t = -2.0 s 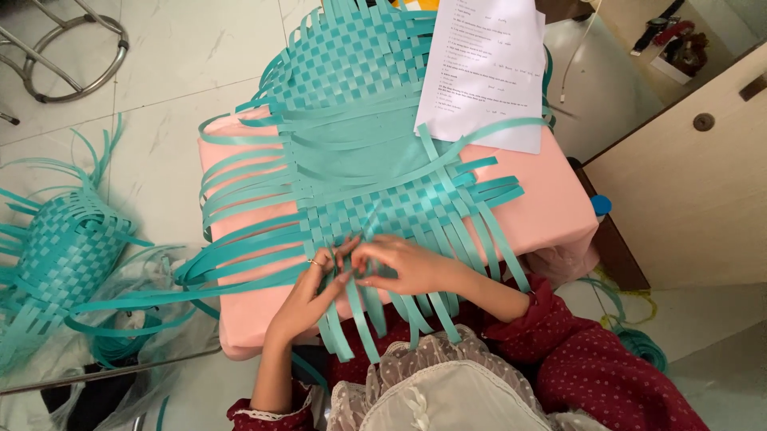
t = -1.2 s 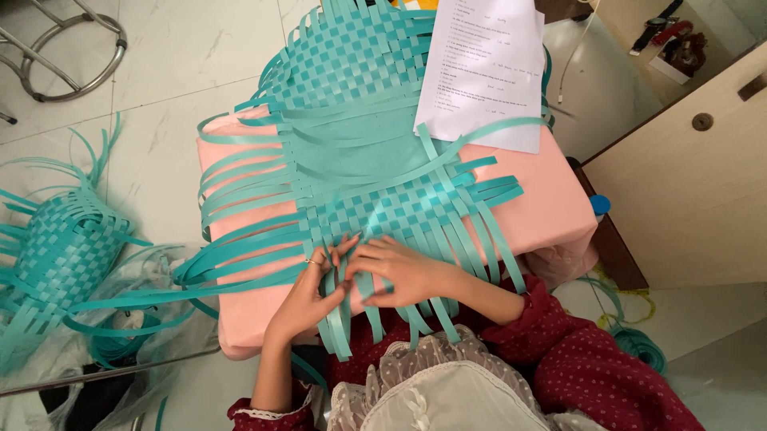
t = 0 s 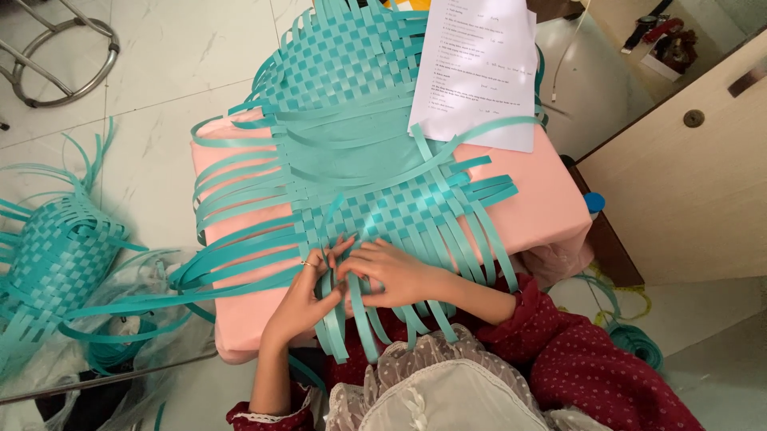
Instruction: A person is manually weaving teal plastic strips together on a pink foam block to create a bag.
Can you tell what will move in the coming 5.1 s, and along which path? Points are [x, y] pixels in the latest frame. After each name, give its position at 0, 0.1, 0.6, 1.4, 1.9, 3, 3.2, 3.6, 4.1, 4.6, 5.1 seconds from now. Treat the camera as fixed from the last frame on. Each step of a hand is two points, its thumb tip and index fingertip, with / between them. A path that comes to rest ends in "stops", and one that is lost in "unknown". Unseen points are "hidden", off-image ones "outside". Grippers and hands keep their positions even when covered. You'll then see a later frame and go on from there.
left hand: [346, 284]/[336, 270] [345, 285]/[334, 272] [352, 287]/[361, 267] [324, 273]/[332, 264] [370, 271]/[375, 244] [362, 253]/[359, 257] [363, 254]/[357, 261] [357, 255]/[360, 261] [339, 250]/[353, 232] [344, 250]/[356, 232] [369, 270]/[380, 254]
right hand: [358, 300]/[341, 279] [361, 286]/[343, 269] [368, 241]/[361, 243] [408, 228]/[402, 263] [410, 193]/[398, 246] [402, 296]/[363, 249] [391, 291]/[364, 252] [380, 237]/[380, 236] [384, 234]/[381, 242] [384, 250]/[382, 241] [393, 257]/[380, 248]

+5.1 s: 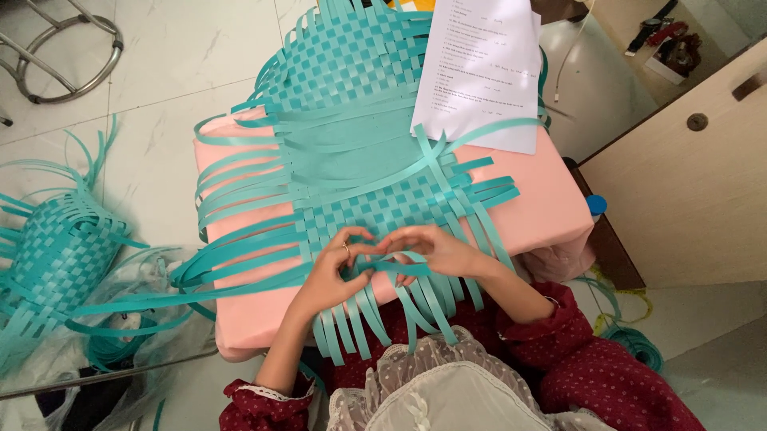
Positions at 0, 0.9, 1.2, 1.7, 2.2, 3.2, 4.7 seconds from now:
right hand: [395, 257]/[382, 249] [418, 243]/[402, 230] [408, 244]/[398, 234] [408, 241]/[398, 233] [407, 242]/[397, 234] [390, 252]/[382, 244] [397, 274]/[389, 264]

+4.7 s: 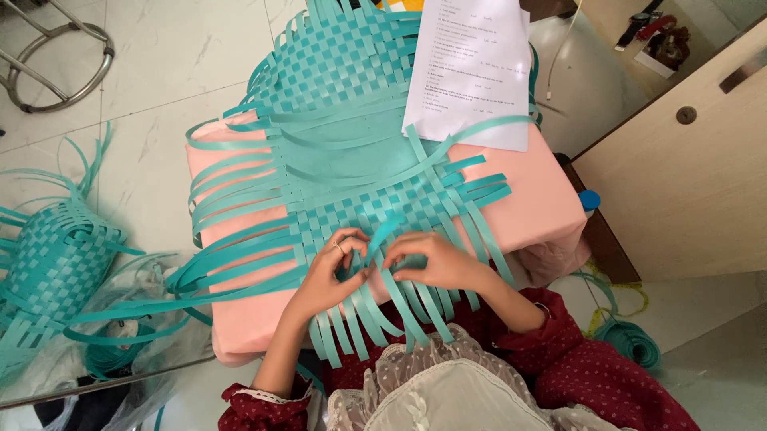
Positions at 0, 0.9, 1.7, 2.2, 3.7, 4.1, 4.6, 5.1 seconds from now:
long dark teal plastic strip: [230, 295] [231, 295] [231, 292] [231, 292] [229, 307] [235, 306] [240, 305] [245, 306]
left hand: [369, 268]/[371, 256] [373, 264]/[385, 250] [368, 272]/[381, 261] [368, 272]/[378, 251] [285, 295]/[256, 275] [279, 291]/[232, 275] [269, 294]/[245, 284] [382, 245]/[384, 226]
right hand: [393, 274]/[384, 264] [402, 300]/[409, 297] [419, 284]/[395, 280] [400, 268]/[380, 264] [421, 238]/[419, 231] [433, 228]/[426, 225] [442, 222]/[437, 217] [449, 219]/[444, 210]

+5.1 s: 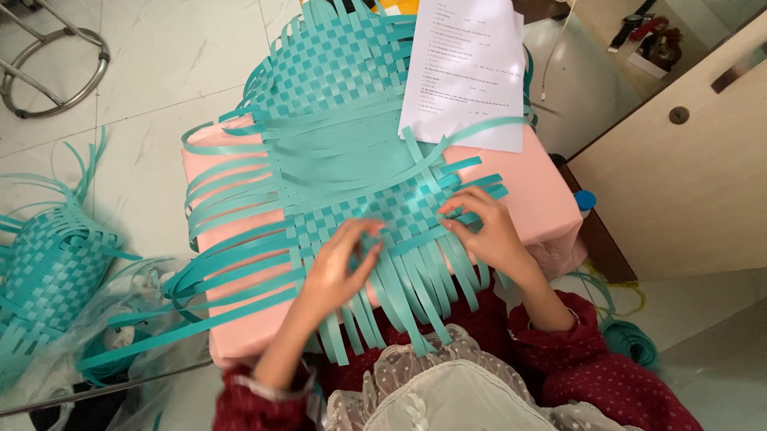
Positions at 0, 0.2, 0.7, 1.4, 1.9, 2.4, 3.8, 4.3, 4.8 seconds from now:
long dark teal plastic strip: [242, 311] [246, 311] [246, 312] [245, 310] [244, 300] [247, 295] [261, 296] stops
left hand: [379, 248]/[381, 229] [394, 224]/[402, 211] [405, 238]/[419, 235] [384, 226]/[385, 250] [394, 252]/[405, 226] [414, 253]/[414, 249] [420, 277]/[419, 267] [420, 278]/[419, 270] [421, 278]/[425, 261]
right hand: [445, 222]/[440, 212] [442, 221]/[440, 212] [421, 222]/[420, 208] [419, 264]/[411, 260] [411, 235]/[412, 225] [446, 294]/[417, 262] [444, 246]/[446, 236] [445, 212]/[444, 235] [441, 235]/[434, 246]

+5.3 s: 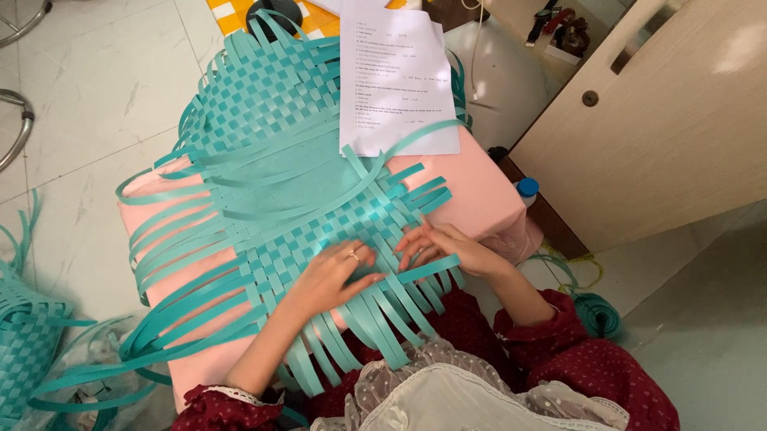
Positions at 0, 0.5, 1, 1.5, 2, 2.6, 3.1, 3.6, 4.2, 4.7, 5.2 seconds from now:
long dark teal plastic strip: [216, 336] [219, 339] [219, 340] [219, 340] [230, 360] [231, 358] [230, 357] [234, 353] [235, 355] [229, 335] [230, 333]
left hand: [383, 275]/[369, 267] [398, 289]/[374, 255] [397, 293]/[384, 232] [392, 280]/[386, 250] [391, 254]/[389, 233] [397, 252]/[389, 241] [396, 252]/[389, 243] [383, 243]/[382, 220] [266, 345]/[225, 305] [256, 327]/[220, 298] [255, 328]/[222, 301]
right hand: [423, 218]/[399, 249] [406, 229]/[394, 243] [390, 217]/[377, 221] [426, 274]/[423, 263] [404, 220]/[396, 207] [423, 257]/[409, 212] [406, 224]/[401, 212] [419, 229]/[413, 215] [420, 222]/[417, 204] [420, 220]/[413, 211] [422, 221]/[413, 214]

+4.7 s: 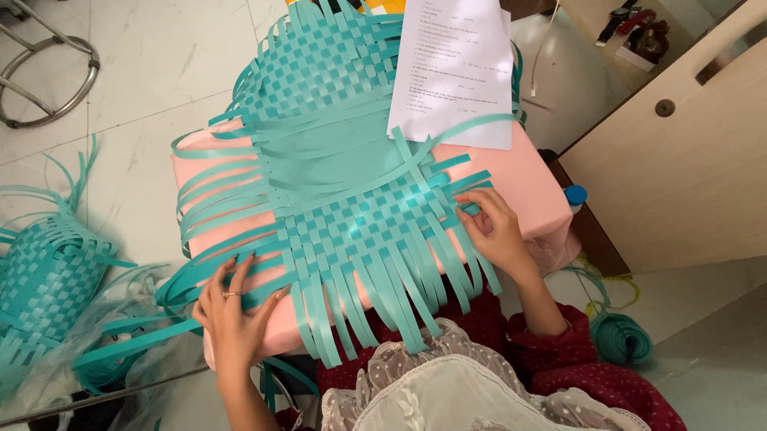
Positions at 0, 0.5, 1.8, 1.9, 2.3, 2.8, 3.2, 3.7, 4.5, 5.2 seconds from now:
left hand: [285, 292]/[254, 258] [284, 293]/[256, 261] [366, 268]/[360, 231] [415, 251]/[414, 202] [437, 236]/[423, 170] [440, 234]/[438, 208] [439, 235]/[424, 209] [438, 235]/[417, 167] [437, 236]/[414, 166] [439, 235]/[445, 184]
right hand: [461, 212]/[455, 201] [463, 212]/[454, 204] [462, 210]/[461, 199] [463, 211]/[461, 198] [465, 207]/[464, 194] [465, 206]/[465, 189] [449, 196]/[455, 200] [431, 209]/[449, 210] [442, 198]/[449, 202] [479, 213]/[479, 210]

